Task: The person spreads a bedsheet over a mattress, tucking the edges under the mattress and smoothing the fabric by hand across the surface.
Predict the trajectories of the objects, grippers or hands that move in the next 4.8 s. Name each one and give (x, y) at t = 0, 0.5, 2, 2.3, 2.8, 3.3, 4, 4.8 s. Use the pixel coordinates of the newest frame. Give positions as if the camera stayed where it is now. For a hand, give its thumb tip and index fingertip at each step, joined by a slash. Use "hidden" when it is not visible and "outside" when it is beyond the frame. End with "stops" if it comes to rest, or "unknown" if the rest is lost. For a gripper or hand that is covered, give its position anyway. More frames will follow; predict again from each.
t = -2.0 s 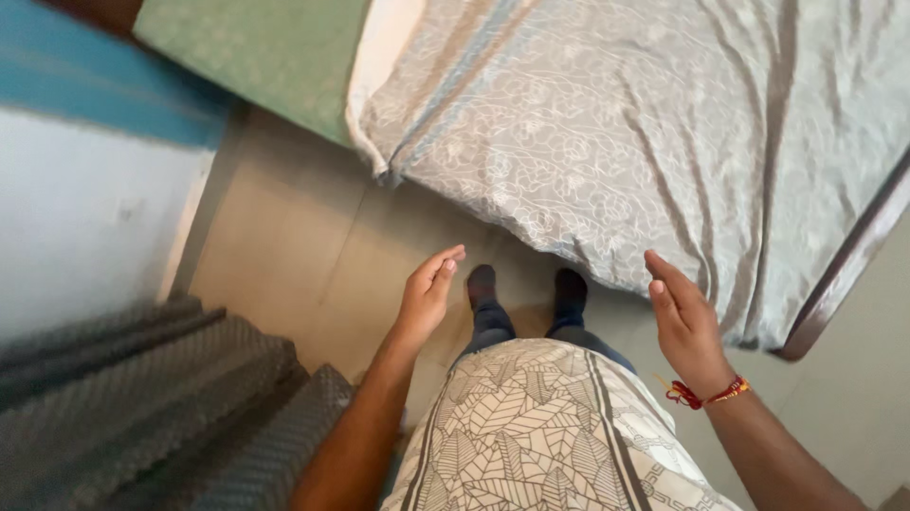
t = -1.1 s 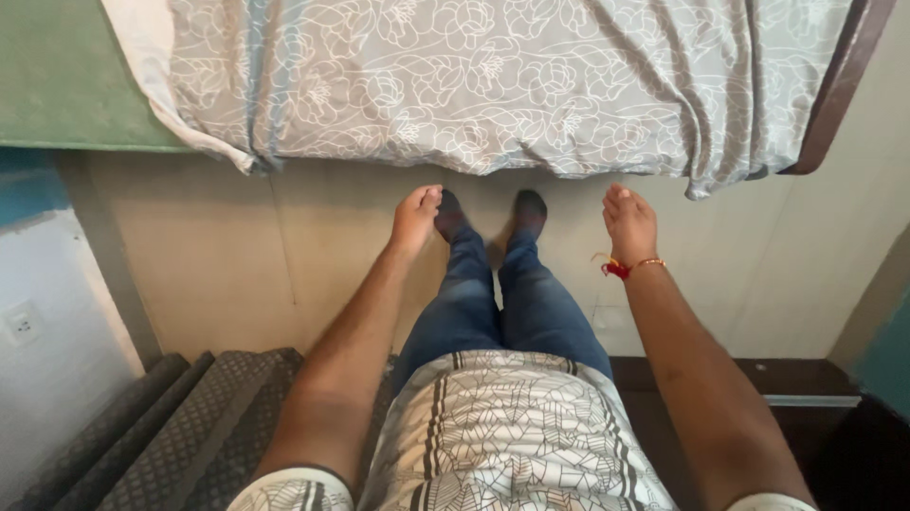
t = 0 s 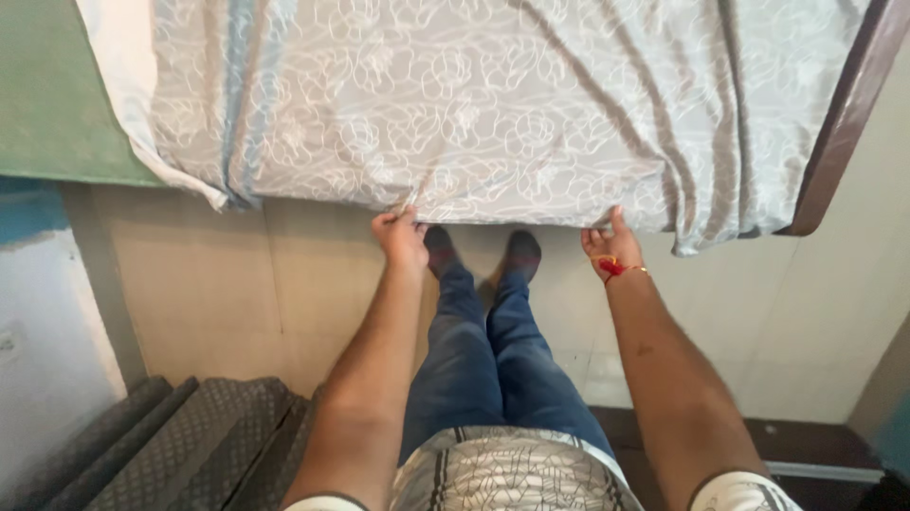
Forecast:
grey floral bedsheet: (476, 92) (487, 84) outside hidden outside stops
left hand: (411, 207)/(390, 210) (386, 205)/(377, 194) (382, 213)/(370, 193) (374, 216)/(363, 198) (426, 119)/(412, 110) (552, 66)/(548, 51) (572, 75)/(567, 53) (234, 206)/(237, 180)
right hand: (620, 207)/(607, 208) (622, 225)/(622, 225) (617, 229)/(616, 238) (618, 223)/(622, 234) (659, 158)/(654, 179) (766, 106)/(744, 120) outside (663, 229)/(656, 206)

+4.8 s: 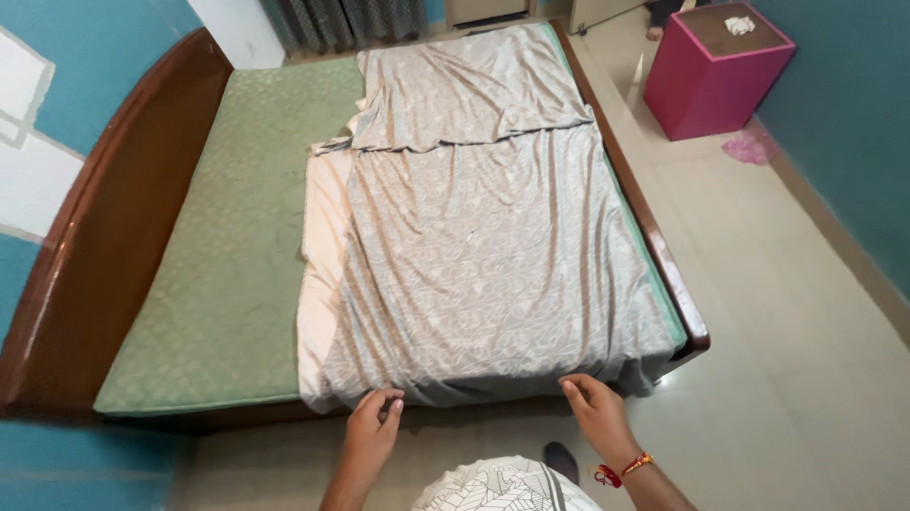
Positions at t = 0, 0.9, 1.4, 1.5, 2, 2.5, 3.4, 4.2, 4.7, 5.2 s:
grey floral bedsheet: (466, 206) (466, 206) (466, 206) (466, 206) (466, 206) (466, 206) (466, 206) (466, 206) (466, 206) (441, 309)
left hand: (399, 402)/(400, 395) (334, 443)/(338, 434) (363, 414)/(367, 401) (376, 402)/(381, 387) (465, 288)/(462, 268) (460, 311)/(448, 287) (231, 414)/(227, 385) (266, 384)/(264, 360) (298, 391)/(292, 376) (314, 398)/(320, 379)
right hand: (566, 385)/(565, 383) (512, 425)/(514, 415) (524, 398)/(524, 384) (529, 389)/(526, 371) (563, 272)/(559, 248) (546, 255)/(534, 234) (344, 348)/(344, 319) (308, 347)/(309, 324) (324, 363)/(327, 345) (319, 387)/(329, 374)

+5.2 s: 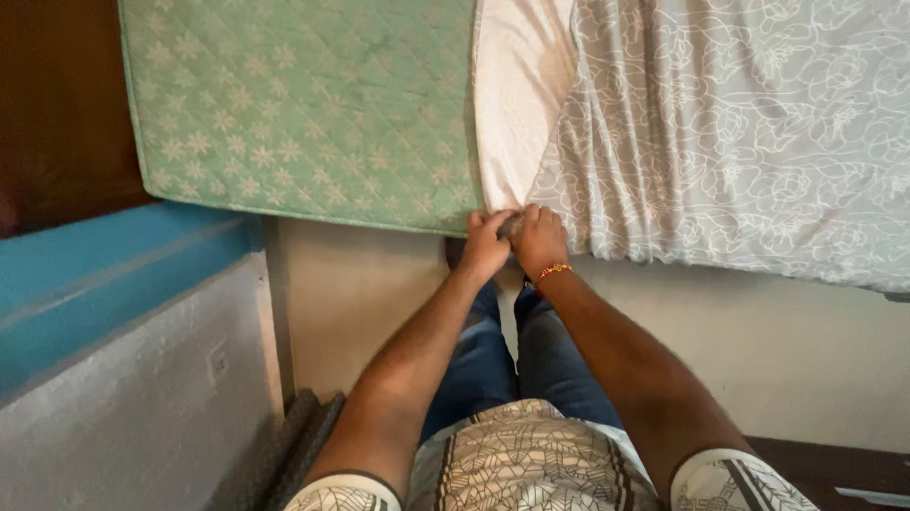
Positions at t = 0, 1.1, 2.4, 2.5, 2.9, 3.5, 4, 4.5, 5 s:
grey floral bedsheet: (725, 121) (714, 131) outside stops
left hand: (501, 241)/(510, 212) (500, 262)/(497, 265) (490, 352)/(500, 333) (487, 372)/(501, 350) (580, 450)/(603, 422) outside outside outside outside
right hand: (514, 232)/(529, 214) (500, 267)/(497, 266) (602, 369)/(623, 335) (615, 397)/(646, 363) outside/(795, 508) outside outside outside outside

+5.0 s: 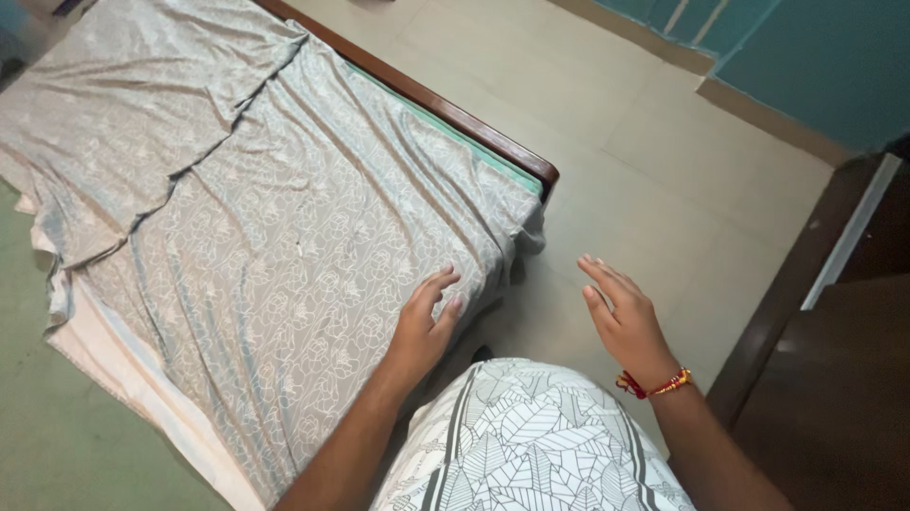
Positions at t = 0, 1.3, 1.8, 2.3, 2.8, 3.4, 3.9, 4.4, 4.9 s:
grey floral bedsheet: (256, 220) (256, 220) (256, 220) (256, 220) (487, 278) (456, 270) (401, 260) stops
left hand: (456, 302)/(456, 276) (530, 183)/(518, 171) (537, 241)/(527, 231) (527, 251)/(512, 228) (509, 239)/(503, 234) (542, 239)/(543, 240) (565, 235)/(557, 232) (565, 216)/(553, 212) (524, 213)/(507, 205)
right hand: (587, 288)/(582, 260) (577, 135)/(559, 118) (548, 192)/(535, 181) (544, 219)/(537, 205) (541, 207)/(543, 201) (583, 199)/(580, 200) (592, 206)/(584, 205) (600, 169)/(590, 166) (587, 143)/(573, 139)

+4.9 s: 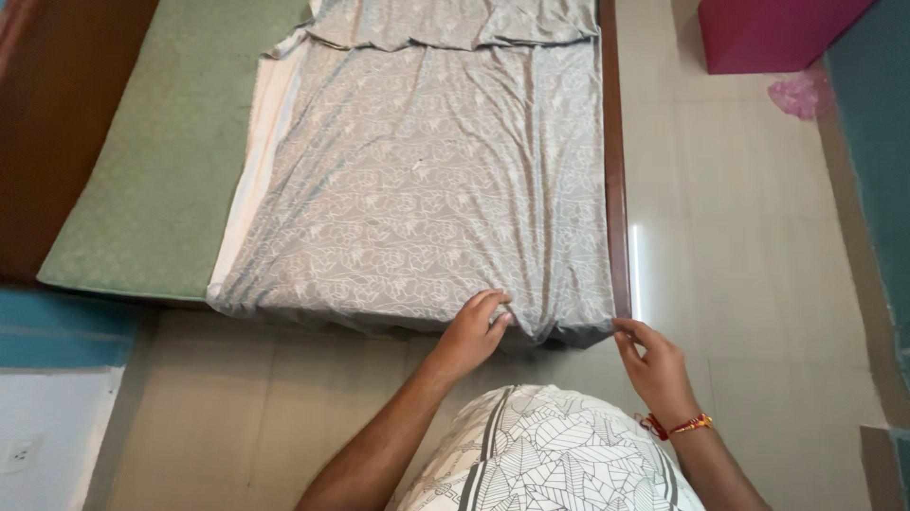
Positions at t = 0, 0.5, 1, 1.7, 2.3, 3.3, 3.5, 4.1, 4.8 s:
left hand: (510, 317)/(508, 299) (482, 308)/(482, 290) (491, 316)/(492, 294) (549, 337)/(547, 316) (577, 350)/(569, 327) (379, 438)/(382, 413) (399, 430)/(405, 405) (643, 426)/(639, 394) (781, 359)/(772, 329)
right hand: (615, 334)/(613, 320) (598, 331)/(600, 310) (608, 326)/(606, 308) (662, 319)/(656, 300) (647, 320)/(624, 311) (513, 410)/(508, 381) (530, 418)/(523, 390) (798, 443)/(777, 404) outside

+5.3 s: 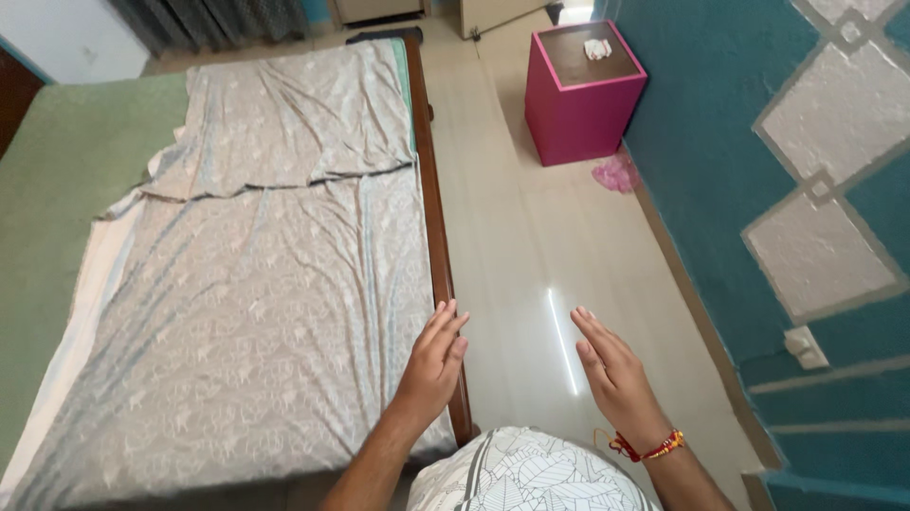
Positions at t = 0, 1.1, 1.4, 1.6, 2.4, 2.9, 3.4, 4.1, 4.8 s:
left hand: (464, 338)/(466, 316) (533, 179)/(523, 168) (543, 163)/(532, 152) (528, 146)/(517, 137) (444, 58)/(438, 53) outside outside outside outside
right hand: (580, 342)/(574, 314) (626, 149)/(612, 139) (626, 129)/(612, 122) (610, 116)/(597, 110) (509, 35)/(502, 35) outside outside outside outside

